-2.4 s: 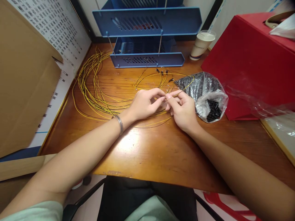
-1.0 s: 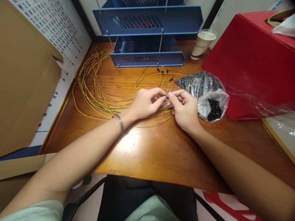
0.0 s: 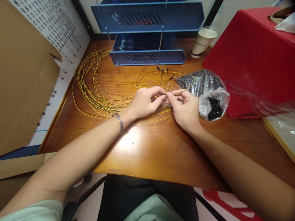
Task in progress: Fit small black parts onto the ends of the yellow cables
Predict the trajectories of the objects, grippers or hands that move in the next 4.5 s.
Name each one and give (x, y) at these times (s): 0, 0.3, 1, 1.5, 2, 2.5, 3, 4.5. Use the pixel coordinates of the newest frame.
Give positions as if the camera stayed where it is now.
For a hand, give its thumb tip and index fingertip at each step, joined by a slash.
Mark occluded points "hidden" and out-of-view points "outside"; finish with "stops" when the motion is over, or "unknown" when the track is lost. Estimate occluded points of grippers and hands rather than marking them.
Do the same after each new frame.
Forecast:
yellow cable: (190, 86) (190, 86) (190, 86) (190, 85) (188, 85) (187, 84) (188, 84) (186, 72)
right hand: (165, 93)/(168, 96) (165, 93)/(168, 96) (167, 91)/(171, 94) (169, 91)/(172, 94) (169, 91)/(174, 94) (168, 90)/(172, 94) (168, 91)/(172, 95) (175, 91)/(176, 89)

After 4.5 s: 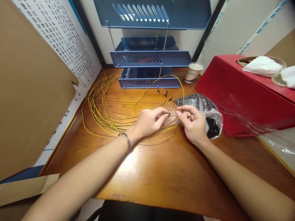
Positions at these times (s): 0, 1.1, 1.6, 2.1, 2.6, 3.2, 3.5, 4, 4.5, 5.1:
yellow cable: (183, 97) (190, 107) stops
right hand: (176, 112)/(177, 110) (175, 113)/(175, 113) (173, 114)/(173, 114) (174, 114)/(175, 113) (174, 113)/(176, 114) (174, 113)/(175, 114) (173, 114)/(173, 115) (171, 114)/(172, 115) (172, 114)/(173, 115) (172, 113)/(175, 115)

